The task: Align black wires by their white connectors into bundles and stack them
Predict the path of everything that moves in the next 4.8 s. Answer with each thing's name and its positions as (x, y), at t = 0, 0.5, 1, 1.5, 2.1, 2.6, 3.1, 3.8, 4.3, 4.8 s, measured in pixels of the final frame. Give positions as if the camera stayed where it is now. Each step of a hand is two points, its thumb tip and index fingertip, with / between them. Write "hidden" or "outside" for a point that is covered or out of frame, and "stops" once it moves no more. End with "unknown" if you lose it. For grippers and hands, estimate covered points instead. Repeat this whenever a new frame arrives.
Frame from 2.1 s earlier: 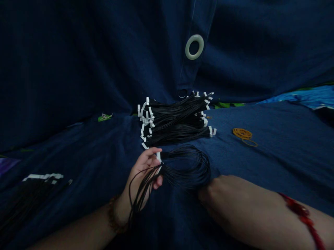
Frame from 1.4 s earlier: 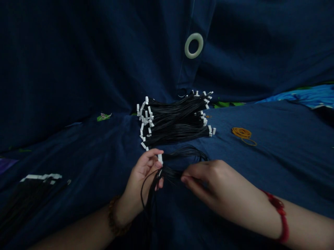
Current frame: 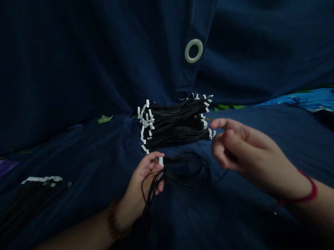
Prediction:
black wire bundle with white connectors: (176, 175) (174, 182) (175, 182) (176, 183) (174, 179) (173, 172) (173, 176) (172, 176) (174, 175) (174, 181)
left hand: (163, 166)/(162, 156) (169, 172)/(167, 164) (169, 173)/(168, 165) (171, 176)/(169, 169) (169, 169)/(167, 162) (159, 164)/(158, 153) (163, 167)/(162, 157) (161, 165)/(161, 156) (162, 167)/(160, 155) (163, 170)/(163, 163)
right hand: (221, 128)/(211, 129) (188, 183)/(187, 190) (188, 187)/(190, 198) (187, 187)/(188, 196) (190, 177)/(188, 183) unknown

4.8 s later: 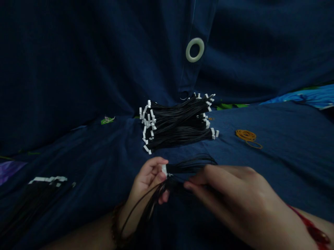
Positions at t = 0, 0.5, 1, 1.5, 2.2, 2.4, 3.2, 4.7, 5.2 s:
black wire bundle with white connectors: (176, 182) (177, 184) (177, 185) (177, 185) (178, 176) (176, 175) (179, 177) (176, 174) (171, 168)
left hand: (166, 171)/(166, 163) (165, 175)/(166, 165) (166, 175)/(167, 165) (166, 176)/(168, 166) (164, 167)/(162, 156) (163, 166)/(160, 155) (165, 166)/(165, 158) (165, 165)/(163, 153) (159, 161)/(155, 148)
right hand: (193, 187)/(201, 198) (195, 188)/(199, 201) (194, 191)/(200, 205) (197, 193)/(191, 201) (203, 199)/(202, 206) (196, 199)/(189, 198) (231, 119)/(215, 123) (207, 172)/(206, 175) (223, 193)/(214, 202)

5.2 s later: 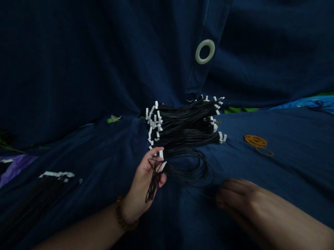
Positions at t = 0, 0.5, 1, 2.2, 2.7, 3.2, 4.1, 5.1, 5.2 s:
black wire bundle with white connectors: (177, 171) (182, 178) (186, 191) (185, 177) (180, 172) (187, 181) (185, 184) stops
left hand: (165, 163)/(162, 150) (170, 165)/(168, 156) (176, 179)/(176, 170) (173, 166)/(170, 156) (166, 161)/(163, 149) (175, 164)/(170, 156) (178, 177)/(179, 170) stops
right hand: (232, 201)/(222, 209) outside/(303, 166) (212, 199)/(205, 206) (222, 205)/(212, 194) outside outside/(315, 123) (203, 187)/(199, 194) (202, 189)/(198, 196) (202, 190)/(199, 197)

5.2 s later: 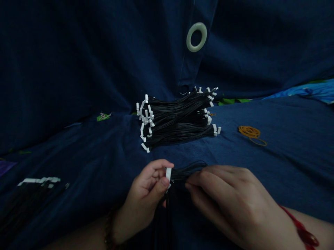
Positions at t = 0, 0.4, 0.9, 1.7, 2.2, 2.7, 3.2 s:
black wire bundle with white connectors: (178, 183) (178, 184) (179, 181) (184, 182) (193, 186) (192, 235) (201, 228)
left hand: (171, 175)/(172, 167) (174, 176)/(173, 168) (172, 168)/(171, 163) (171, 166)/(168, 160) (166, 162)/(166, 149) unknown
right hand: (195, 188)/(192, 195) (193, 190)/(194, 199) (206, 182)/(192, 181) unknown

